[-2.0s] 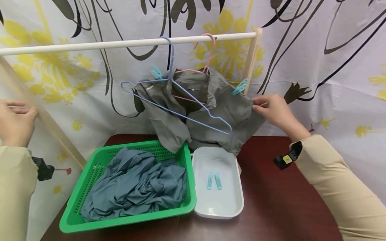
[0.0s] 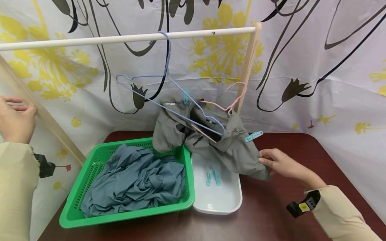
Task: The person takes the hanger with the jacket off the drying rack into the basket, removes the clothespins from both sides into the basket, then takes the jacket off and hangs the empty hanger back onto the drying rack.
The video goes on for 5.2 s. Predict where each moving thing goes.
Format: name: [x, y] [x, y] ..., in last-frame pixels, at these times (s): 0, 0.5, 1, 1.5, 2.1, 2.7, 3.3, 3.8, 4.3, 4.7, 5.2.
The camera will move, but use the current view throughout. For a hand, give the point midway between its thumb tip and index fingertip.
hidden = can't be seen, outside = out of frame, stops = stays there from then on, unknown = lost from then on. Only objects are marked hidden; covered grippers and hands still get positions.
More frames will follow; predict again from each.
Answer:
gray jacket: [211, 139] [189, 154] [182, 154] [176, 155] [170, 150] [168, 141] [169, 127] [153, 107] [137, 140] [148, 151] [153, 155]
pink hanger: [226, 112] [192, 142] [174, 144] [162, 144] [152, 136] [151, 112] [151, 94] [130, 56] [124, 110] [131, 134] [139, 147]
turquoise clothespin: [253, 137] [225, 156] [207, 156] [198, 157] [194, 142] [192, 119] [193, 99] [183, 69] [166, 119] [168, 139] [171, 152]
turquoise clothespin: [186, 97] [149, 138] [131, 143] [121, 146] [111, 144] [108, 121] [107, 104] [63, 63] [66, 119] [80, 144] [92, 158]
left hand: [27, 101] [27, 102] [26, 101] [25, 101] [27, 102] [66, 114] [106, 112] [61, 78] [56, 131] [71, 159] [82, 174]
right hand: [262, 161] [247, 178] [229, 180] [220, 179] [219, 160] [217, 140] [218, 120] [206, 95] [188, 138] [192, 156] [194, 166]

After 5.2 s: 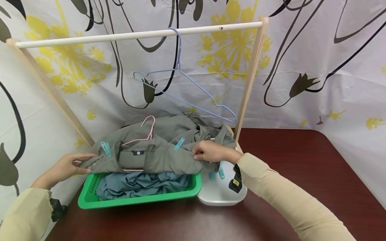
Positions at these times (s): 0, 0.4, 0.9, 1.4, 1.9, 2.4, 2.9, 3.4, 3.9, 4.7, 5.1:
turquoise clothespin: [179, 144] [179, 145] [178, 145] [178, 147] [182, 142] [199, 142] [219, 150] [228, 170] [227, 174] stops
right hand: [201, 158] [194, 140] [183, 140] [184, 142] [189, 138] [207, 139] [227, 148] [232, 165] [230, 167] [226, 164] [229, 161]

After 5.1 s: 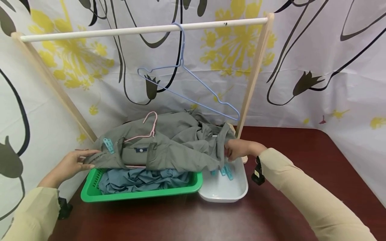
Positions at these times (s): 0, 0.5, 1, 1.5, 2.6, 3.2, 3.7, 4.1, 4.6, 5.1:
gray jacket: [164, 145] [164, 145] [163, 146] [162, 147] [173, 137] [171, 139] [171, 137] [172, 135] [158, 150] [163, 146]
turquoise clothespin: [109, 145] [109, 145] [109, 145] [109, 145] [108, 148] [109, 150] [109, 145] [112, 140] [130, 133] [155, 131]
right hand: [231, 159] [217, 146] [192, 142] [163, 138] [104, 143] [105, 144] [108, 138] [111, 132] [130, 125] [156, 124]

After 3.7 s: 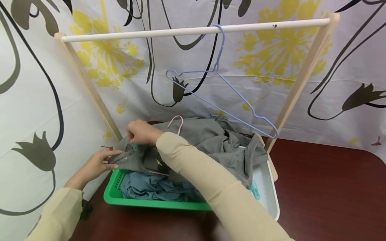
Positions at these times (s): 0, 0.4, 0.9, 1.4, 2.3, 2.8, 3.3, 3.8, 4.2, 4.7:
gray jacket: [196, 144] [197, 141] [182, 156] [187, 153] [187, 151] stops
turquoise clothespin: [134, 146] [138, 142] [156, 138] [182, 138] [233, 154] [261, 169] [257, 194] [255, 203] stops
right hand: [134, 141] [138, 135] [157, 130] [184, 132] [237, 148] [262, 164] [258, 188] [255, 194] stops

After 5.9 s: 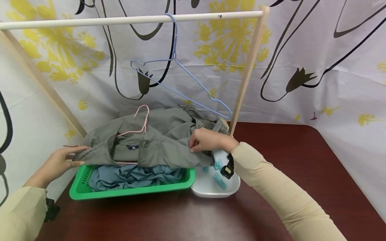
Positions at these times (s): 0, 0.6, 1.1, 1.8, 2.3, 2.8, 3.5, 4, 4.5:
gray jacket: [156, 141] [157, 140] [155, 131] [158, 123] [166, 124] [162, 127] [165, 133] hidden hidden
pink hanger: [144, 132] [141, 128] [141, 106] [144, 88] [157, 90] [169, 98] [174, 106] [161, 88] hidden
left hand: [91, 157] [91, 152] [88, 130] [82, 113] [91, 110] [83, 118] [93, 131] unknown
right hand: [194, 151] [198, 148] [201, 130] [177, 91] [158, 70] [175, 83] [180, 92] [173, 68] unknown

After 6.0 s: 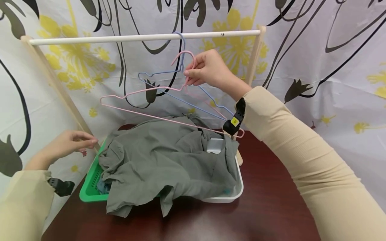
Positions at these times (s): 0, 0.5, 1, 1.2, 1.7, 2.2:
pink hanger: [180, 97] [177, 94] [170, 80] [167, 73] [163, 69] [167, 80]
left hand: [98, 142] [72, 109] [58, 91] stops
right hand: [188, 73] [178, 67] [171, 50] [171, 44] [168, 43] [169, 54]

